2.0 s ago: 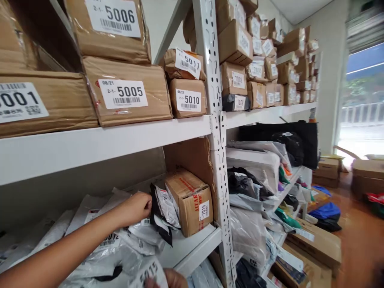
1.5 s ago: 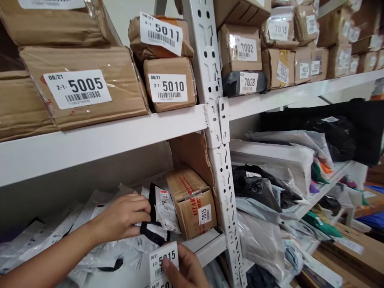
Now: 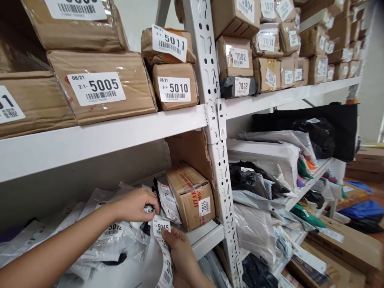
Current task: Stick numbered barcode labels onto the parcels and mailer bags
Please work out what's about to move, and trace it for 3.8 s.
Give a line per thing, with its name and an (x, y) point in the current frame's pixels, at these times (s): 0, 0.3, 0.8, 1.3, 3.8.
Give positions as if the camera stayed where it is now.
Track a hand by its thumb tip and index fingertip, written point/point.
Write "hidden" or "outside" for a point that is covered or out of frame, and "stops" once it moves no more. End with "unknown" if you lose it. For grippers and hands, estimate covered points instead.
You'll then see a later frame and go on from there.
strip of numbered barcode labels: (162, 254) (158, 252) (151, 256) (165, 263) hidden
black mailer bag with white shipping label: (158, 198) (158, 198) (158, 198) (158, 198) (155, 211)
left hand: (151, 213)/(160, 218) (159, 213)/(163, 216) (157, 213)/(156, 216) (160, 213)/(158, 211) (151, 222)/(159, 223)
right hand: (160, 226)/(156, 229) (158, 220)/(158, 228) (155, 220)/(156, 226) (157, 233)/(155, 248) unknown

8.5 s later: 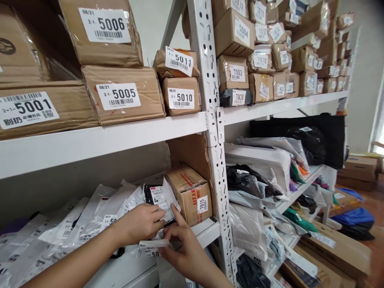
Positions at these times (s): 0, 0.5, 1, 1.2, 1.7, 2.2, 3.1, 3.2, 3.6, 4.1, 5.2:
strip of numbered barcode labels: (156, 251) (165, 239) (169, 239) (170, 240) (172, 241) (178, 267) (182, 263) (183, 263) (181, 270) (173, 244) (167, 246)
black mailer bag with red-marked white label: (158, 202) (156, 199) (155, 202) (155, 202) (157, 202) (157, 204) (154, 218) (154, 217) (156, 217) (154, 221) (152, 221)
white mailer bag with red-marked label: (171, 198) (171, 199) (171, 199) (171, 199) (171, 199) (171, 202) (167, 204) (167, 204) (166, 204) (166, 202) (164, 200)
left hand: (159, 226)/(159, 226) (169, 207)/(163, 216) (165, 214)/(159, 214) (166, 209)/(163, 210) (164, 212)/(166, 208) (161, 212)/(164, 202) (165, 220)/(169, 219) (162, 221)/(169, 219) (157, 220)/(168, 219) (169, 213)/(161, 227) (169, 209)/(167, 210)
right hand: (162, 250)/(163, 248) (166, 228)/(162, 234) (166, 218)/(170, 229) (168, 214)/(173, 227) (172, 230)/(175, 245) (182, 281)/(179, 264) (184, 254)/(188, 243) (184, 255)/(183, 252) (195, 242)/(181, 255) (175, 223)/(173, 227) (170, 212)/(171, 225)

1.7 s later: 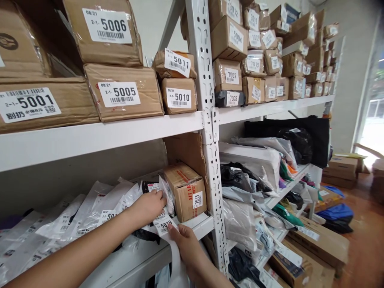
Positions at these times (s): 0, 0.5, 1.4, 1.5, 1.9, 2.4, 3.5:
strip of numbered barcode labels: (168, 234) (174, 257) (178, 253) (179, 253) (177, 259) (170, 237) (163, 239)
black mailer bag with red-marked white label: (154, 198) (154, 200) (151, 213) (152, 212) (153, 212) (151, 216) (149, 216)
left hand: (161, 208)/(163, 203) (158, 207)/(161, 198) (162, 215)/(165, 214) (158, 216)/(166, 214) (154, 215)/(165, 214) (166, 208)/(158, 221) (165, 205)/(163, 206)
right hand: (168, 224)/(171, 238) (178, 269)/(175, 255) (180, 245)/(183, 235) (180, 246)/(179, 244) (190, 233)/(177, 247) (172, 216)/(170, 222) (167, 207)/(167, 219)

